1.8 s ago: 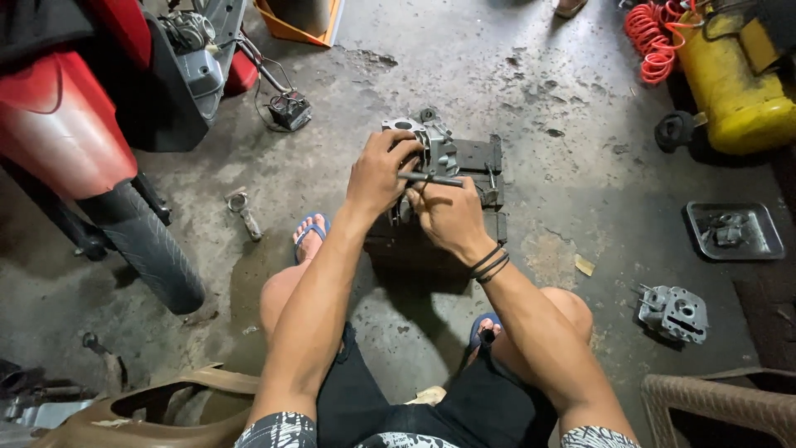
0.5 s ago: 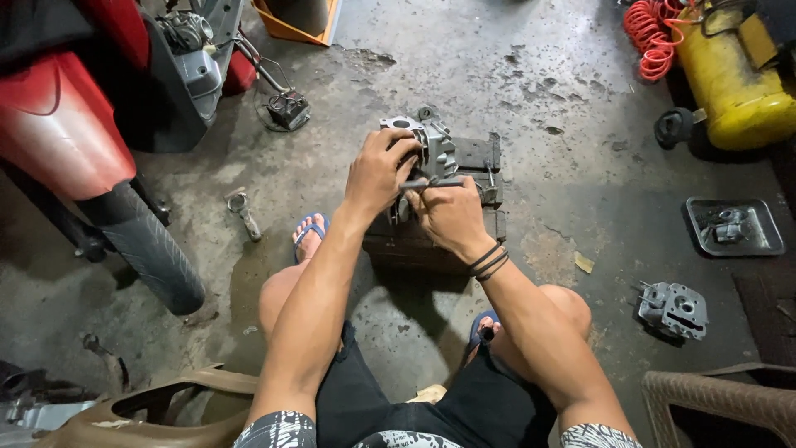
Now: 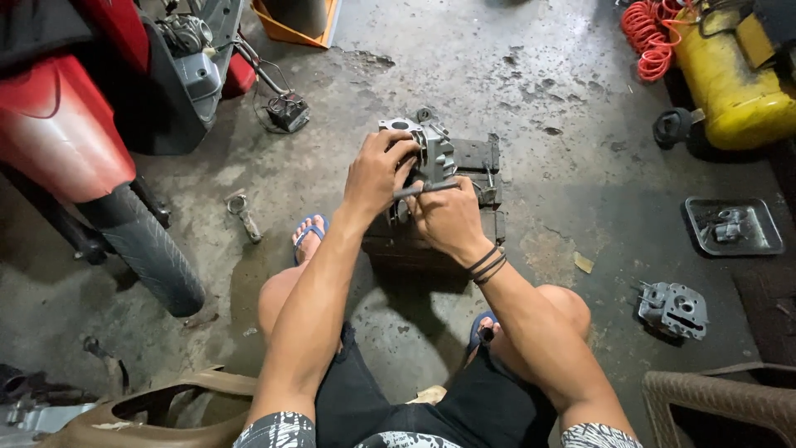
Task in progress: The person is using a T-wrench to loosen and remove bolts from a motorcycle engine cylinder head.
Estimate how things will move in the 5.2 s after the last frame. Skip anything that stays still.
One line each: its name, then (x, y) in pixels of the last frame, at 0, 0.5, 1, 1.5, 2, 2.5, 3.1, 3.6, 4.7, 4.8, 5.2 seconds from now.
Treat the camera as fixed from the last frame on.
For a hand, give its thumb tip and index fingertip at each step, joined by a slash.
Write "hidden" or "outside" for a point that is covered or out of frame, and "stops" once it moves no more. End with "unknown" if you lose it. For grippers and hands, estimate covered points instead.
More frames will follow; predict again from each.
dark metal T-wrench: (427, 188) (432, 184) (422, 194) (428, 193) (435, 188) (444, 173) (451, 185) (454, 192) (425, 192) (425, 192) (434, 186)

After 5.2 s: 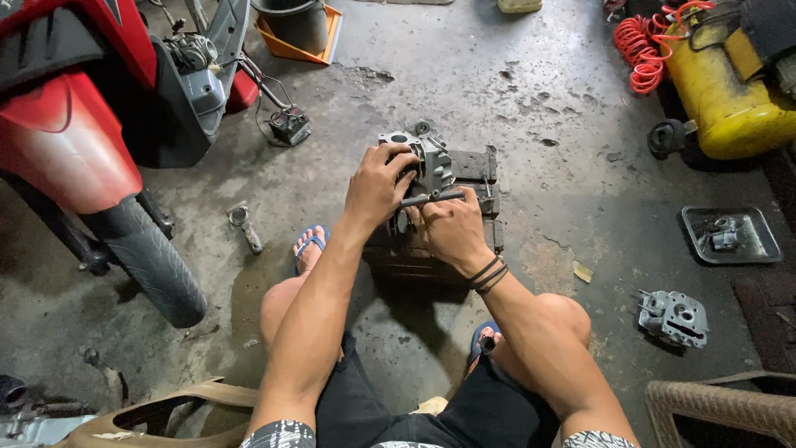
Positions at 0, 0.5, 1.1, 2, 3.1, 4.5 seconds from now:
dark metal T-wrench: (433, 197) (422, 205) (424, 201) (423, 203) (413, 199) (420, 209)
right hand: (419, 209)/(428, 221) (417, 214)/(419, 214) (416, 214)/(420, 216) (417, 214)/(420, 220) (412, 212)/(421, 218) (411, 216)/(413, 216)

